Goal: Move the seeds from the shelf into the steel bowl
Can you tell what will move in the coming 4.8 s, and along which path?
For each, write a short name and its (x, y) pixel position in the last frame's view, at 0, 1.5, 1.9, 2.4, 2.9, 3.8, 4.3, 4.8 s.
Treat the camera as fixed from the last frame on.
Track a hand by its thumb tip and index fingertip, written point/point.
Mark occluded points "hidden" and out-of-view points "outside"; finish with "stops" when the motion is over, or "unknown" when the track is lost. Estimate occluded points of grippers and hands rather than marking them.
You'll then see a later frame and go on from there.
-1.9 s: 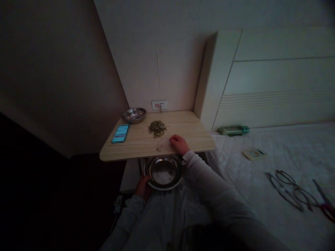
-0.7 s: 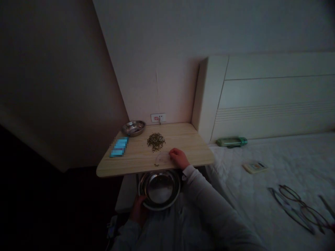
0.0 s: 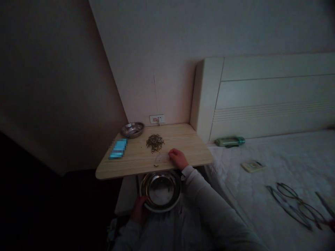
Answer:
right hand: (170, 154)/(169, 156) (171, 154)/(170, 156) (167, 159)/(166, 159) (165, 160)/(165, 159) (169, 155)/(168, 155) stops

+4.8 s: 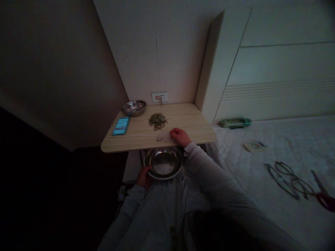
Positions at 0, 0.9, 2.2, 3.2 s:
left hand: (152, 166)/(151, 162) (152, 166)/(151, 164) (152, 165)/(151, 164) (154, 174)/(154, 160)

